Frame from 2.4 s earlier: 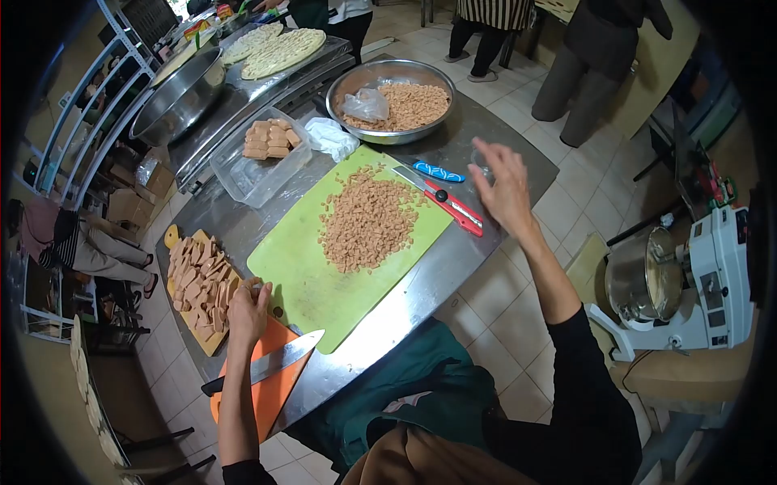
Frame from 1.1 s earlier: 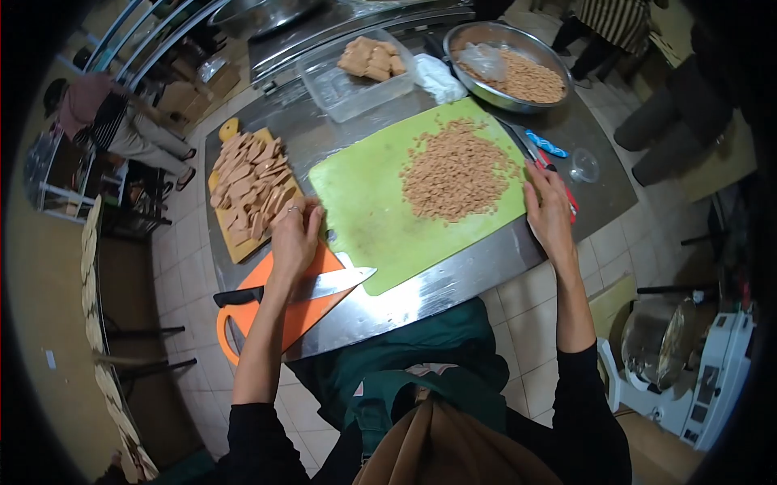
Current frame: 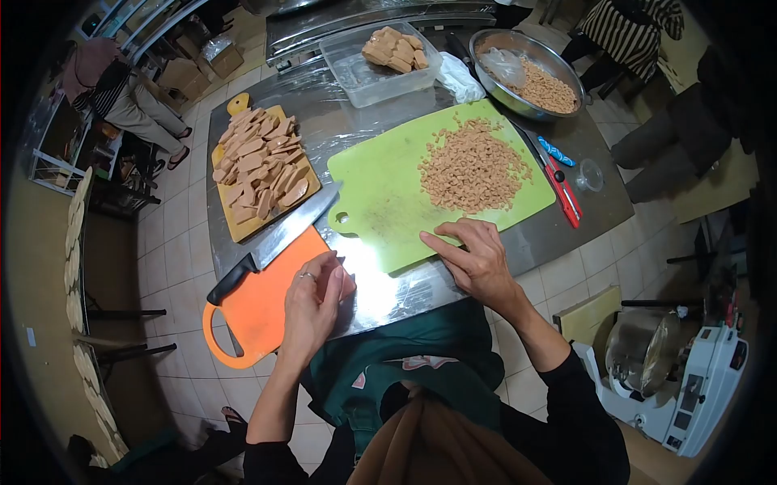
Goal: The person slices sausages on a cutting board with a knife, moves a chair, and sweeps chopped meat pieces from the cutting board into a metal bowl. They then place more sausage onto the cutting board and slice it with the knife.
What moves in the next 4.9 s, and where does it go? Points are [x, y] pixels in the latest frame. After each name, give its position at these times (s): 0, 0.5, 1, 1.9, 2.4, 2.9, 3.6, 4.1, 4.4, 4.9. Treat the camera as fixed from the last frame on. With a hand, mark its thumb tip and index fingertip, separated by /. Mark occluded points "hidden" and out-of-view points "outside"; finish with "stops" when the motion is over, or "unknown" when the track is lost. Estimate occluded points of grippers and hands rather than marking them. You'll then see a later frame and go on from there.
green cutting board: [437, 184] [438, 196] [437, 210] [431, 242] [431, 225] [435, 102] [440, 57] [443, 53] [445, 49] [437, 50]
pile of chopped sausage: [472, 169] [472, 169] [472, 169] [472, 169] [472, 169] [495, 89] [481, 66] [534, 84] stops
left hand: [335, 271]/[329, 259] [376, 244]/[373, 233] [397, 260]/[377, 237] [387, 307]/[375, 285] [383, 296]/[370, 272] [407, 127]/[387, 101] [435, 37]/[427, 32] [451, 30]/[443, 27] [456, 23]/[445, 21] [455, 18]/[444, 16]
right hand: [448, 258]/[426, 235] [461, 267]/[442, 248] [473, 285]/[462, 262] [542, 256]/[547, 231] [558, 246]/[563, 218] [572, 129]/[570, 110] [535, 53]/[528, 39] [486, 45]/[486, 42] [513, 57]/[512, 55] [463, 10]/[462, 6]

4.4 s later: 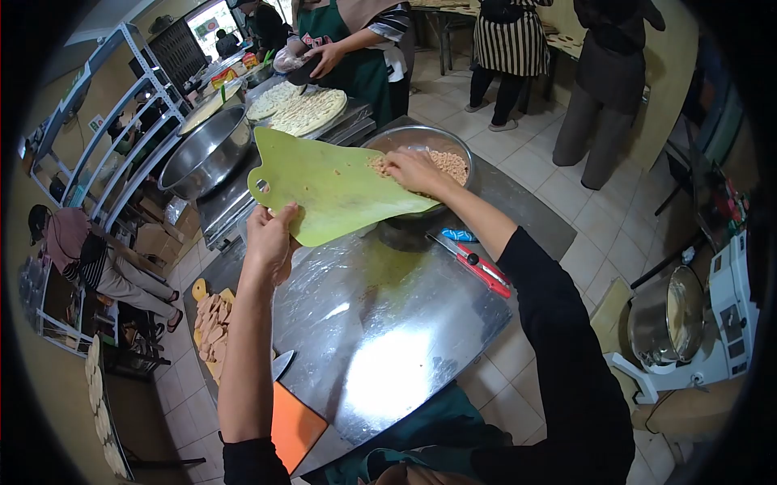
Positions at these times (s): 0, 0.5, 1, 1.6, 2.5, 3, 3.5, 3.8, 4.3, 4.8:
green cutting board: [334, 186] [330, 190] [325, 191] [315, 189] [303, 194] [300, 219] [419, 345] [422, 332] [404, 332] [390, 346]
left hand: [295, 202]/[292, 197] [292, 198]/[289, 193] [288, 211]/[284, 204] [270, 203]/[266, 201] [244, 220]/[240, 212] [215, 287]/[215, 265] [299, 405]/[309, 398] [291, 462]/[260, 440] [244, 462]/[227, 448] [230, 449]/[214, 437]
right hand: [386, 168]/[386, 164] [298, 181]/[298, 174] [381, 169]/[383, 163] [365, 163]/[360, 157] [394, 179]/[384, 171] [407, 172]/[400, 165] [508, 320]/[502, 294] [496, 313]/[489, 289] [452, 300]/[442, 277] [261, 350]/[252, 343]

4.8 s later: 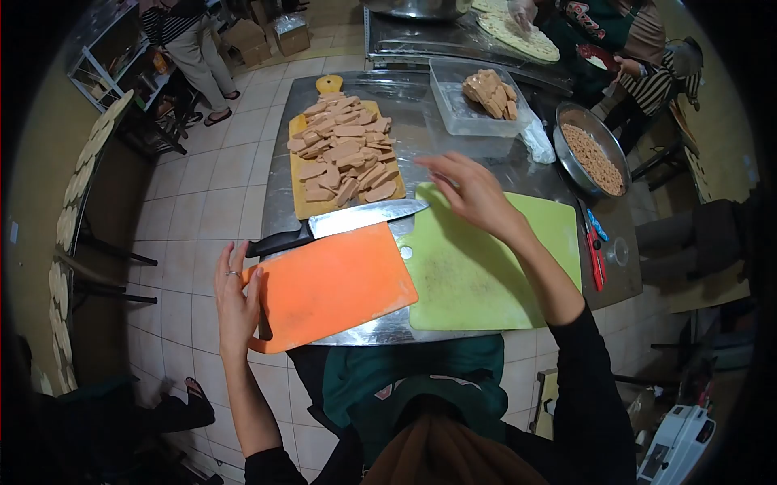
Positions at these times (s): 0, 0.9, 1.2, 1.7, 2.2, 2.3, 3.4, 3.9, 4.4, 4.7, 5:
orange cutting board: [330, 287] [325, 285] [330, 284] [430, 277] stops
handful of sausage slices: hidden [342, 129] [370, 126] [473, 248] [484, 263] stops
red utility knife: [594, 247] [594, 247] [594, 247] [594, 247] [593, 239] [591, 239] [533, 287] [574, 268] [591, 264] [611, 282] [599, 253]
small clear plastic cup: [618, 252] [618, 252] [618, 252] [618, 252] [618, 252] [618, 252] [578, 263] [550, 241] [548, 240] [603, 148] hidden
left hand: [258, 272]/[246, 245] [260, 273]/[254, 249] [266, 272]/[259, 249] [369, 288]/[372, 259] [469, 331]/[482, 304] [466, 332]/[482, 305] [475, 250]/[474, 235] [481, 255]/[479, 240] [547, 250]/[559, 224] [601, 159]/[603, 144] [596, 152]/[597, 139]
right hand: [436, 179]/[425, 165] [337, 145]/[337, 128] [356, 130]/[355, 126] [481, 258]/[476, 241] [596, 251]/[604, 237] [595, 253]/[602, 240] [542, 289]/[539, 269] [576, 267]/[579, 252] [595, 263]/[601, 248] [615, 277]/[622, 262] [605, 262]/[610, 247]

